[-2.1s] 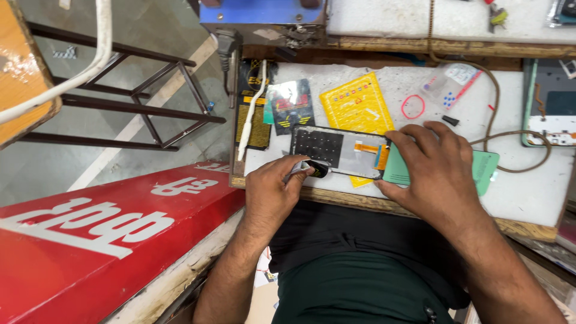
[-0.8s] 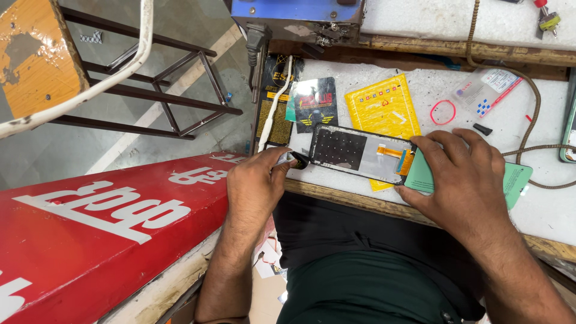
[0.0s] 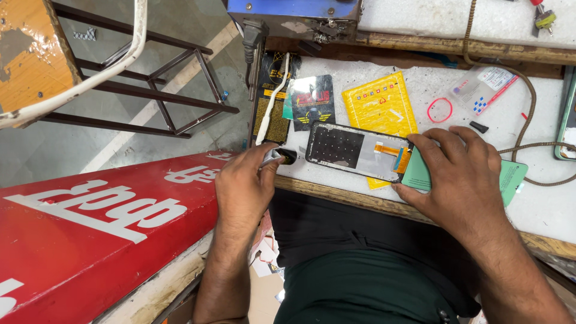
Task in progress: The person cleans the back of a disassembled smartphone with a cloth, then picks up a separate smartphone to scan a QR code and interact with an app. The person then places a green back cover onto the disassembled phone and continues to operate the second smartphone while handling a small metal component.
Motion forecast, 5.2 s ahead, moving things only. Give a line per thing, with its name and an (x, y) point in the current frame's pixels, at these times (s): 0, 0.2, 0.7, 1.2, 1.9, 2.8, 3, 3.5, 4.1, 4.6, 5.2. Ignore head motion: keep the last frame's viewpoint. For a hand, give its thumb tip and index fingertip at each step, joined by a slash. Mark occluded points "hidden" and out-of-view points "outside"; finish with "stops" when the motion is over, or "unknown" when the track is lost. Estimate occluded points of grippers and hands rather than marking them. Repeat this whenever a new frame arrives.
black and yellow glue tube: (282, 156) (286, 162) (288, 159) (291, 156) (268, 157) (275, 153) (275, 153) (275, 153) (279, 157) (331, 211) (396, 162)
replacement phone screen with green backing: (464, 176) (466, 176) (466, 177) (465, 177) (464, 176) (453, 179) (456, 181) (406, 75) (408, 69) stops
black opened phone body: (358, 152) (358, 152) (359, 152) (359, 153) (360, 152) (354, 152) (347, 148) (363, 154) stops
left hand: (278, 159)/(272, 146) (285, 163)/(279, 152) (287, 160)/(280, 147) (279, 159)/(283, 143) (267, 156)/(256, 142) (434, 202)/(444, 186) (424, 179)/(431, 170) (353, 114)/(341, 92) (265, 146)/(259, 136) (313, 179)/(324, 179) (368, 175)/(385, 153)
right hand: (401, 189)/(414, 140) (400, 188)/(414, 140) (400, 190)/(414, 141) (400, 190)/(414, 141) (403, 187)/(417, 134) (447, 212)/(443, 133) (471, 191)/(450, 116) (409, 92)/(404, 77) (416, 78)/(404, 68) (418, 76)/(403, 68) (416, 75)/(400, 71)

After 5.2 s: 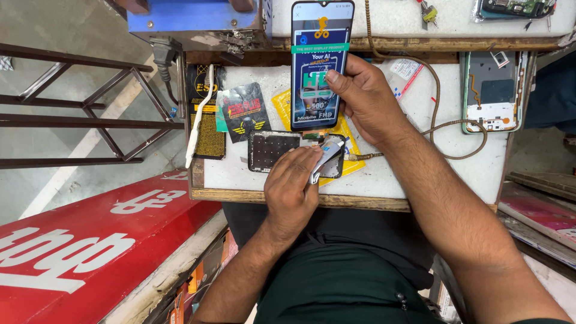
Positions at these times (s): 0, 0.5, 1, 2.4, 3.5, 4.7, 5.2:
black and yellow glue tube: (327, 157) (327, 155) (329, 156) (325, 185) (316, 191) (309, 192) (242, 177)
left hand: (307, 173)/(316, 149) (308, 169)/(317, 145) (310, 173)/(322, 149) (305, 196)/(321, 177) (292, 201)/(310, 182) (286, 200)/(304, 182) (237, 180)/(230, 166)

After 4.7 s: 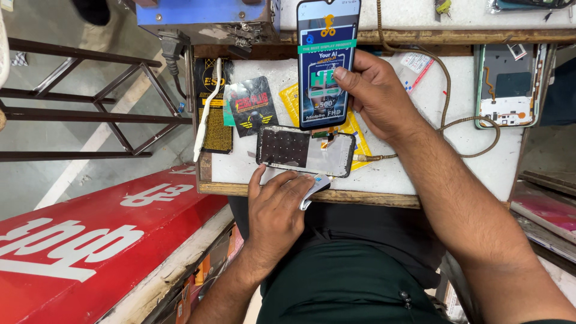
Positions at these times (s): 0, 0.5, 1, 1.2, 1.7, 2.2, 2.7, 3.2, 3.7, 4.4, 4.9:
black and yellow glue tube: (315, 188) (248, 172) (215, 88) stops
replacement phone screen with green backing: (326, 65) (327, 66) (325, 87) (316, 102) (302, 122) (294, 130) (358, 145) (447, 160) (442, 154) (421, 162) (408, 166)
black opened phone body: (305, 150) (305, 150) (305, 150) (305, 150) (305, 150) (305, 150) (302, 152) (330, 155) (324, 153) (300, 150) (311, 151)
left hand: (292, 196)/(310, 178) (243, 176)/(236, 162) (212, 102)/(185, 81) (252, 128)/(234, 98) (287, 124)/(286, 113) (254, 129)/(264, 115) (262, 154)/(245, 127) (285, 171)/(273, 142) (349, 157)/(354, 120) (354, 148)/(361, 132) (348, 168)/(354, 148)
right hand: (338, 72)/(326, 68) (339, 73)/(327, 68) (338, 91)/(324, 85) (333, 107)/(319, 104) (307, 171)/(326, 94) (301, 170)/(309, 115) (338, 181)/(397, 109) (396, 185)/(449, 110) (392, 185)/(454, 105) (381, 185)/(430, 116) (376, 184)/(420, 125)

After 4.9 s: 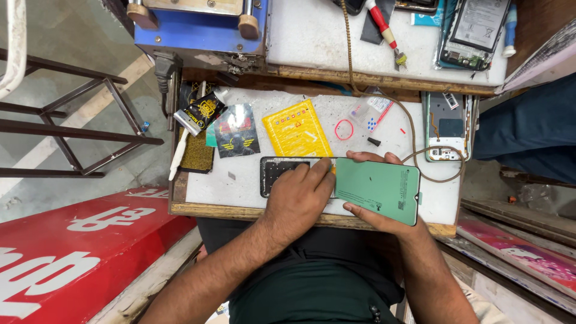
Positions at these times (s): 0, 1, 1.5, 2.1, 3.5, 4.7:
replacement phone screen with green backing: (376, 189) (372, 189) (371, 189) (367, 178) (375, 178) (326, 171)
black opened phone body: (288, 175) (294, 175) (294, 176) (295, 175) (275, 176) (293, 177)
left hand: (323, 191)/(329, 173) (326, 194)/(329, 176) (325, 195)/(328, 175) (324, 191)/(326, 175) (328, 179)/(327, 162) (147, 180)/(135, 187)
right hand: (347, 206)/(386, 154) (343, 206)/(382, 154) (343, 205)/(381, 154) (341, 202)/(366, 148) (349, 203)/(384, 143) (340, 202)/(333, 145)

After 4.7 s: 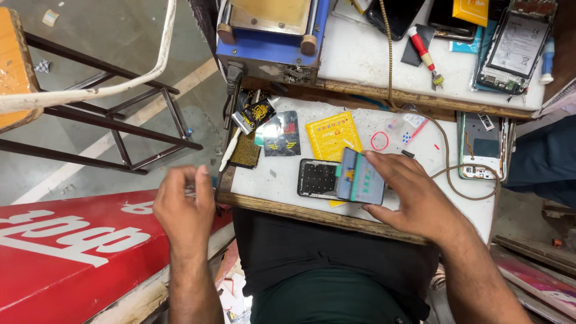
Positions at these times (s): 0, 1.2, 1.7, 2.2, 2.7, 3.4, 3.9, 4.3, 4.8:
replacement phone screen with green backing: (361, 177) (343, 184) (342, 186) (343, 185) (340, 183) (350, 186) (349, 168) (347, 173) (359, 176)
black opened phone body: (329, 180) (340, 187) (340, 188) (342, 187) (339, 184) (349, 188) (348, 170) (347, 175) (358, 178)
braided gold charging cable: (445, 137) (445, 137) (445, 137) (445, 137) (445, 137) (445, 137) (354, 88) (356, 91) (357, 93)
left hand: (204, 168)/(194, 173) (327, 212)/(338, 184) (328, 213)/(338, 184) (332, 213)/(342, 182) (286, 172)/(274, 153) (328, 184)/(318, 171) (347, 162)/(349, 152) (346, 161)/(350, 152) (360, 165)/(364, 156)
right hand: (371, 208)/(370, 153) (404, 205)/(405, 181) (375, 217)/(373, 195) (379, 208)/(375, 195) (377, 201)/(378, 192) (364, 196)/(363, 177) (369, 183)/(361, 175) (384, 171)/(362, 178) (398, 167)/(366, 171)

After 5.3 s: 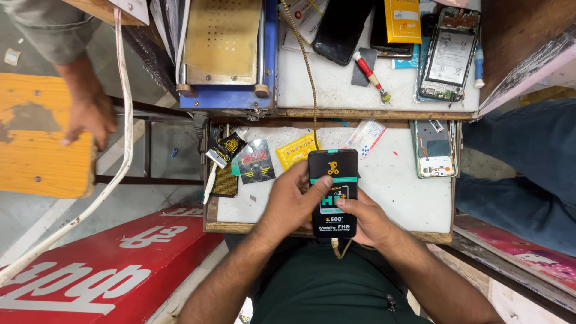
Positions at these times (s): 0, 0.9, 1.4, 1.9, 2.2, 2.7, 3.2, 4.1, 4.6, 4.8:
black and yellow glue tube: (227, 148) (227, 148) (227, 148) (227, 148) (227, 148) (227, 148) (264, 159) (362, 188) stops
replacement phone screen with green backing: (333, 193) (376, 203) outside (365, 218) (359, 216) (332, 216) (421, 235) stops
black opened phone body: (333, 194) (365, 194) outside (346, 200) (338, 193) (317, 188) (317, 188) hidden hidden hidden
small black glue cap: (364, 172) (364, 172) (364, 172) hidden hidden hidden (398, 169) (405, 167) (402, 170) (405, 172)
braided gold charging cable: (315, 117) (322, 121) (377, 272) (233, 139) (236, 127) (244, 136) stops
left hand: (331, 180)/(328, 166) (338, 223)/(355, 198) (303, 253)/(303, 237) (310, 225)/(308, 203) (331, 197)/(330, 180) (295, 183)/(286, 173) (242, 157)/(231, 130) (374, 197)/(378, 160) (370, 200)/(375, 162) (372, 200)/(377, 164)
right hand: (338, 201)/(320, 183) (371, 197)/(342, 176) outside (349, 203)/(338, 182) (338, 196)/(334, 181) (354, 176)/(354, 164) (401, 167)/(401, 158) (406, 164)/(388, 157) (403, 169)/(388, 163) (405, 171)/(390, 166)

